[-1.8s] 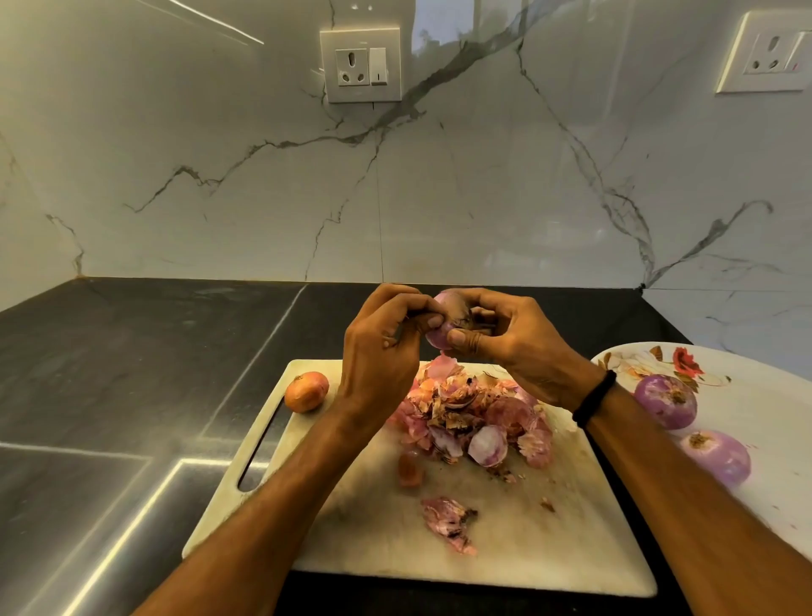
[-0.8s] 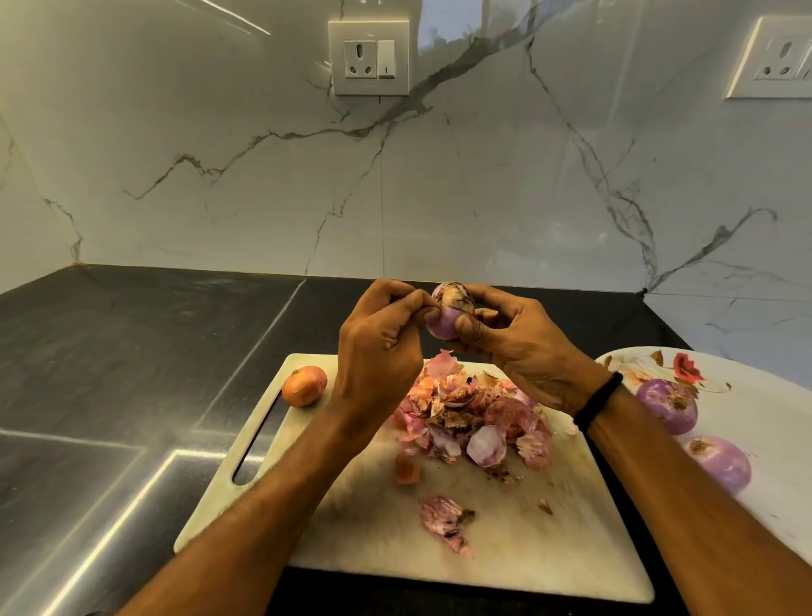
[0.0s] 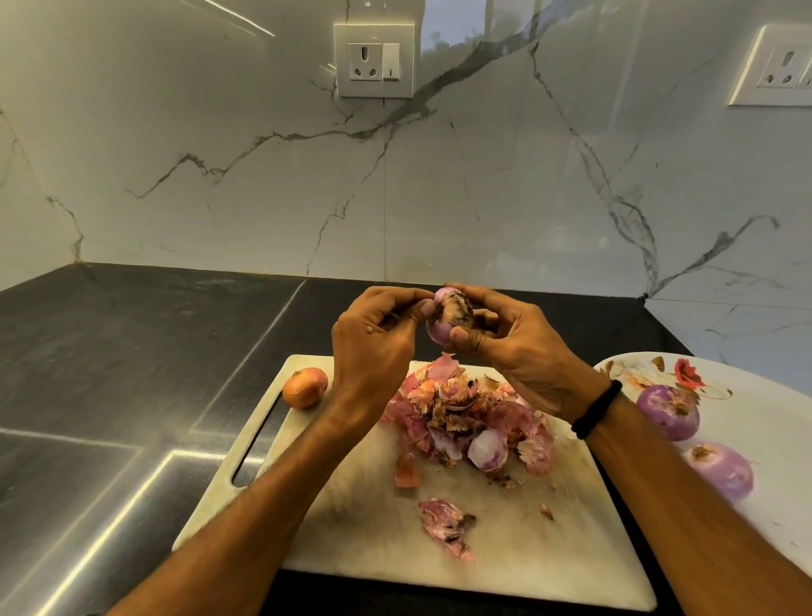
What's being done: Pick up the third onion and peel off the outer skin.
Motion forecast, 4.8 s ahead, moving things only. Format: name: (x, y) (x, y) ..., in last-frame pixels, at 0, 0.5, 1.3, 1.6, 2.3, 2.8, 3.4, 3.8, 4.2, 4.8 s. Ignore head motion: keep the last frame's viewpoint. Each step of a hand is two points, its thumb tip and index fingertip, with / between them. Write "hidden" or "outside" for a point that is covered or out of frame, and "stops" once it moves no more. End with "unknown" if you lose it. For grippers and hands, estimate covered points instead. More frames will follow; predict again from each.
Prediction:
left hand: (423, 305)/(422, 289) (415, 310)/(422, 306) (430, 317)/(445, 298) (434, 317)/(442, 305) (433, 317)/(447, 297) (434, 317)/(448, 300) (429, 314)/(431, 308) (432, 308)/(433, 288) (445, 319)/(431, 289) (442, 322)/(431, 295)
right hand: (453, 337)/(448, 292) (442, 351)/(447, 292) (441, 354)/(456, 287) (439, 353)/(457, 286) (442, 353)/(457, 287) (441, 354)/(458, 288) (442, 350)/(457, 288) (441, 353)/(454, 292) (438, 343)/(466, 287) (435, 342)/(468, 295)

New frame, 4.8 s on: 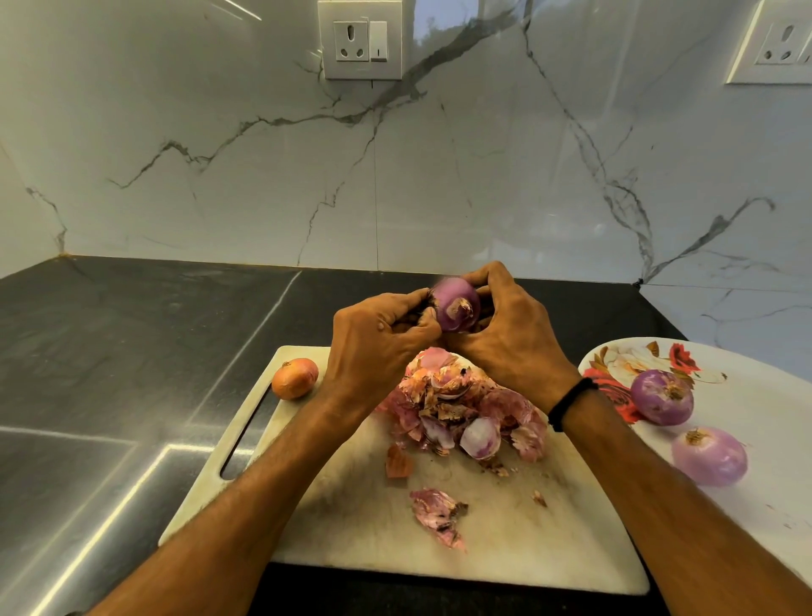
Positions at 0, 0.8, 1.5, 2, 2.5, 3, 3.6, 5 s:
left hand: (432, 310)/(421, 282) (419, 304)/(415, 289) (418, 302)/(414, 290) (427, 310)/(418, 292) (438, 309)/(428, 291) (422, 305)/(417, 292) (433, 312)/(427, 303) (439, 311)/(432, 289)

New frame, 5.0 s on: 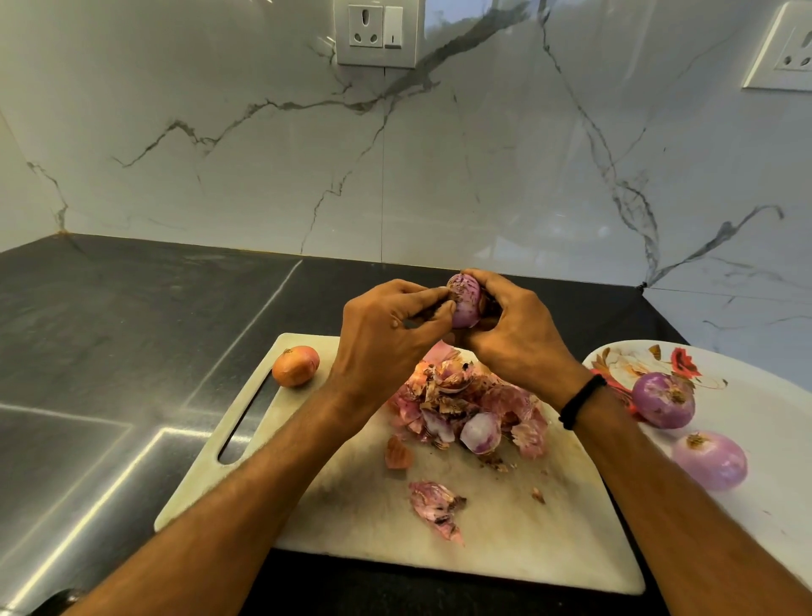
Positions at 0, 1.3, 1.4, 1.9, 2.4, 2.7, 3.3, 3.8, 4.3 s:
small purple onion: (464, 301) (463, 301) (462, 301) (459, 305) (453, 302) (446, 311) (442, 312) (457, 305) (456, 305)
left hand: (445, 304)/(438, 281) (449, 299)/(438, 282) (447, 300)/(438, 281) (446, 294)/(435, 285) (435, 293)/(427, 282) (427, 288)/(429, 279) (419, 285)/(420, 284) (442, 294)/(431, 280) (441, 296)/(428, 280)

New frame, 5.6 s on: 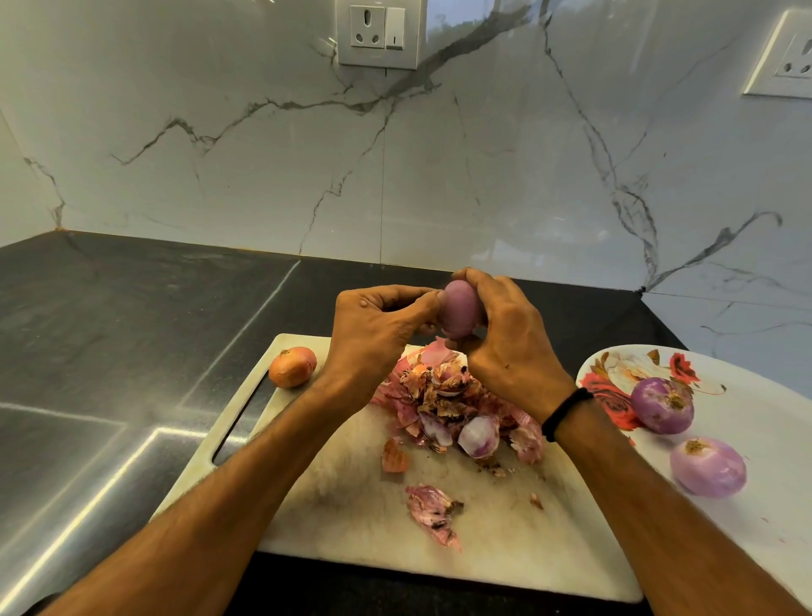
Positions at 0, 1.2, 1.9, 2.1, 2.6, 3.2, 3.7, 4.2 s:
small purple onion: (458, 309) (455, 308) (455, 309) (456, 308) (469, 292) (467, 300) (467, 301) (459, 305)
left hand: (436, 298)/(435, 288) (429, 296)/(430, 293) (430, 296)/(430, 295) (434, 297)/(435, 292) (444, 290)/(440, 268) (447, 302)/(440, 285) (455, 302)/(445, 284) (434, 295)/(431, 284)
right hand: (441, 338)/(456, 276) (446, 340)/(454, 276) (445, 340)/(453, 275) (446, 340)/(454, 276) (437, 325)/(464, 260) (442, 332)/(465, 266) (440, 333)/(461, 271) (429, 339)/(452, 275)

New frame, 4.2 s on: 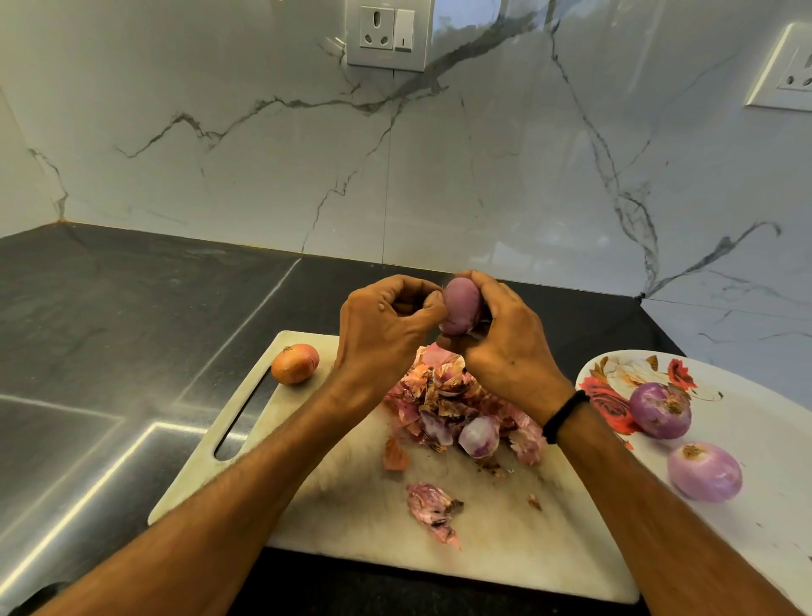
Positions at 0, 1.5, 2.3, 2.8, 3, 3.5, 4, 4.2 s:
left hand: (438, 295)/(435, 285) (449, 306)/(442, 291) (439, 293)/(440, 275) (444, 294)/(444, 276) (437, 299)/(440, 286) (449, 335)/(451, 317) (439, 300)/(443, 285) (442, 301)/(449, 294)
right hand: (431, 339)/(456, 276) (439, 343)/(459, 279) (438, 335)/(461, 274) (444, 335)/(457, 275) (439, 339)/(451, 280) (440, 359)/(440, 297) (435, 345)/(446, 285) (434, 351)/(442, 290)

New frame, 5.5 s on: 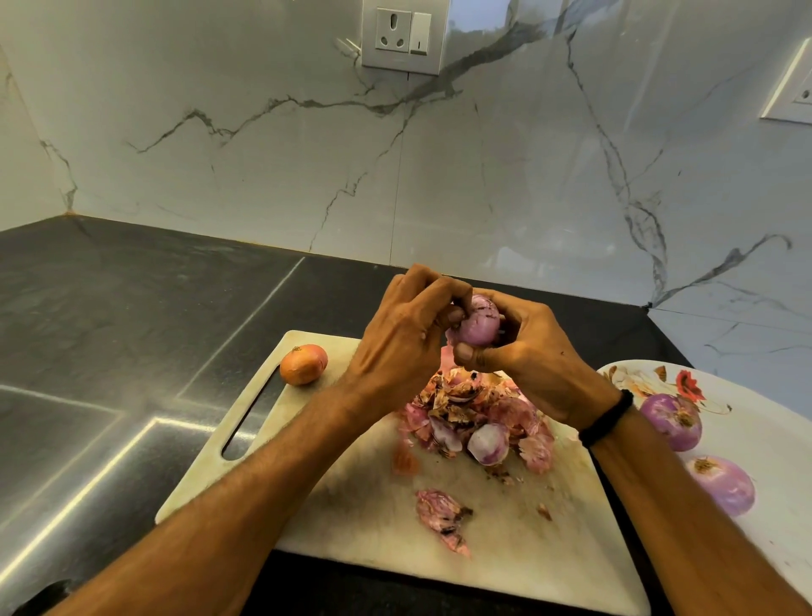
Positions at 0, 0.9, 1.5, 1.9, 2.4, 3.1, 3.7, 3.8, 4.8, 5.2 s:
small purple onion: (476, 321) (482, 327) (478, 313) (473, 316) (464, 318) (465, 319) (461, 306) (462, 305) (447, 282) (451, 285)
left hand: (450, 308)/(464, 298) (452, 326)/(470, 311) (457, 295)/(449, 292) (455, 304)/(450, 294) (462, 295)/(460, 282) (463, 292)/(453, 278) (419, 286)/(443, 275) (441, 281)/(449, 274) (448, 297)/(442, 253) (445, 293)/(436, 246)
right hand: (452, 355)/(456, 298) (458, 360)/(459, 301) (453, 349)/(462, 286) (443, 350)/(458, 285) (429, 352)/(454, 286) (433, 350)/(460, 286) (438, 339)/(466, 280) (434, 336)/(465, 278) (454, 310)/(479, 272) (456, 314)/(479, 276)

